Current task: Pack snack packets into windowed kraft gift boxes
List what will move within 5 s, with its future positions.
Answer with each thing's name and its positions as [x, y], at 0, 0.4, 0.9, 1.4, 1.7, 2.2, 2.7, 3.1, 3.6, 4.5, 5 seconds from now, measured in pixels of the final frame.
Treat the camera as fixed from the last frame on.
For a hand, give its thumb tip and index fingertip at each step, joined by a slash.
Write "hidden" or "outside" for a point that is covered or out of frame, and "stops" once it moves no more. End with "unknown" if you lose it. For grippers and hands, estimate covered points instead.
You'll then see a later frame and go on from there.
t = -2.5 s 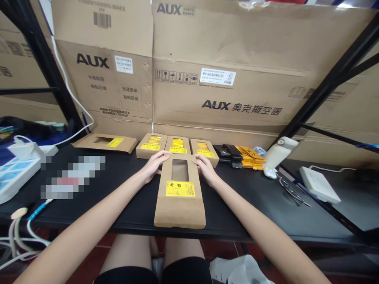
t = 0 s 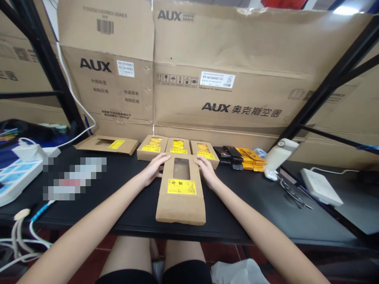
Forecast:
windowed kraft box with yellow label: [181, 185] [181, 184] [181, 185] [183, 188] [181, 185] [170, 164] [171, 166] [173, 165] [177, 164] [186, 159] [185, 157]
left hand: [170, 156]/[172, 157] [171, 156]/[173, 157] [171, 156]/[173, 156] [172, 158]/[173, 158] [168, 156]/[167, 156] [145, 147]/[145, 150] [147, 146]/[147, 149] [149, 146]/[148, 148] [153, 147]/[153, 150] [161, 149]/[162, 149] [156, 145]/[160, 147]
right hand: [194, 160]/[194, 159] [194, 160]/[193, 160] [194, 160]/[193, 160] [193, 160]/[191, 160] [194, 158]/[190, 157] [190, 171]/[186, 159] [188, 171]/[185, 160] [195, 166]/[191, 164] [198, 161]/[200, 162] [206, 152]/[202, 151] [205, 153]/[202, 152]

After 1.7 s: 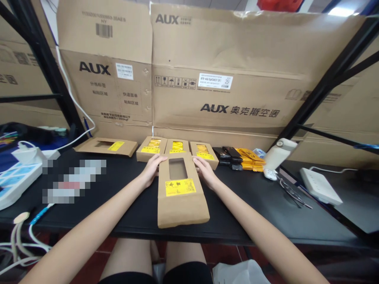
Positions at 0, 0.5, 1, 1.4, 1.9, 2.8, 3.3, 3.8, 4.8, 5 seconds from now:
windowed kraft box with yellow label: [181, 186] [169, 165] [171, 167] [172, 166] [177, 165] [185, 160] [184, 158] [186, 159] [185, 156] [186, 155]
left hand: [167, 157]/[166, 157] [145, 149]/[145, 151] [147, 148]/[146, 150] [148, 148]/[148, 149] [153, 148]/[153, 151] [160, 150]/[161, 150] [155, 146]/[160, 148] [174, 169]/[163, 142] [171, 166]/[170, 153] [168, 164]/[170, 152]
right hand: [193, 159]/[190, 158] [190, 172]/[185, 160] [188, 172]/[184, 161] [194, 167]/[191, 165] [198, 161]/[199, 163] [206, 153]/[202, 152] stops

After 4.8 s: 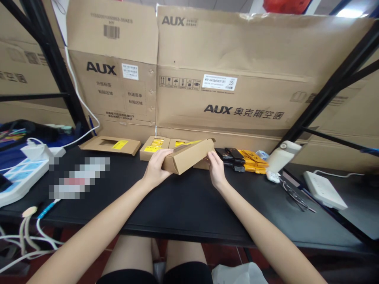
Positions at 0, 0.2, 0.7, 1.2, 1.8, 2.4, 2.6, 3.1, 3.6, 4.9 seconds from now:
windowed kraft box with yellow label: [188, 156] [189, 155] [190, 155] [191, 147] [179, 147] stops
left hand: [174, 166]/[174, 153] [171, 164]/[174, 152] [168, 162]/[173, 150] [176, 166]/[167, 149] [165, 150]/[162, 147] [168, 152]/[164, 148] stops
right hand: [208, 153]/[205, 151] [207, 155]/[206, 154] [210, 155]/[208, 155] [202, 159]/[203, 152] [199, 160]/[200, 157] stops

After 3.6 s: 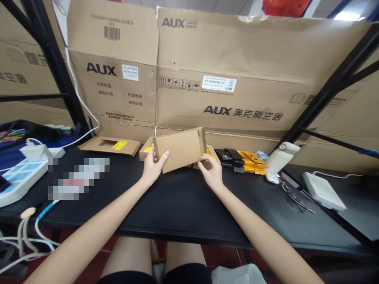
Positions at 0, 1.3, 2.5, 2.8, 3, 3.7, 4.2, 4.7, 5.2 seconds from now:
bunch of black snack packets: [224, 157] [224, 157] [224, 157] [224, 157] [224, 157] [224, 157] [223, 156] [224, 155] [232, 148]
left hand: [168, 152]/[163, 149] [168, 152]/[163, 148] [166, 151]/[163, 148] [166, 151]/[163, 147] [164, 149]/[161, 147] [161, 148]/[160, 148] [162, 148]/[161, 147] [167, 152]/[167, 149] [166, 151]/[167, 149]
right hand: [199, 161]/[199, 159] [201, 161]/[200, 160] [201, 160]/[199, 159] [201, 160]/[199, 159] [200, 160]/[199, 159] [230, 155]/[226, 151] [220, 161]/[221, 153] [222, 157]/[224, 152] [240, 150]/[240, 148]

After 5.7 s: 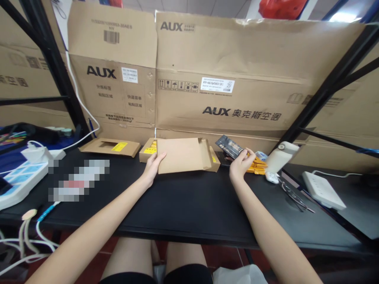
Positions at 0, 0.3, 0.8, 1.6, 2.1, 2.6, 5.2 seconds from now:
windowed kraft box with yellow label: [183, 155] [183, 155] [173, 146] [186, 155] [190, 158] [186, 158] [193, 171]
bunch of black snack packets: [230, 148] [228, 148] [218, 149] [220, 152] hidden hidden hidden
left hand: [165, 153]/[167, 151] [165, 153]/[167, 151] [156, 148]/[158, 147] [171, 166]/[169, 152] [164, 165]/[170, 149] [161, 152]/[164, 149] [172, 162]/[172, 157]
right hand: [246, 149]/[245, 149] [244, 149]/[241, 148] [228, 146]/[227, 150] [221, 152]/[224, 153] [212, 159]/[212, 157] [206, 166]/[205, 159] unknown

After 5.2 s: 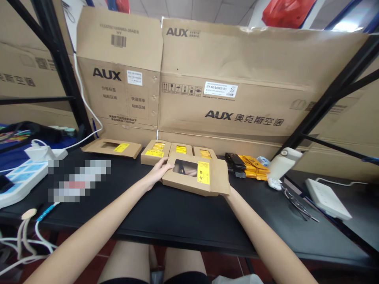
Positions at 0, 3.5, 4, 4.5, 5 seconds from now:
windowed kraft box with yellow label: [194, 174] [201, 184] [200, 182] [197, 178] [197, 177]
left hand: [173, 165]/[173, 159] [181, 169]/[181, 159] [179, 168]/[179, 158] [178, 166]/[171, 153] [176, 164]/[173, 153]

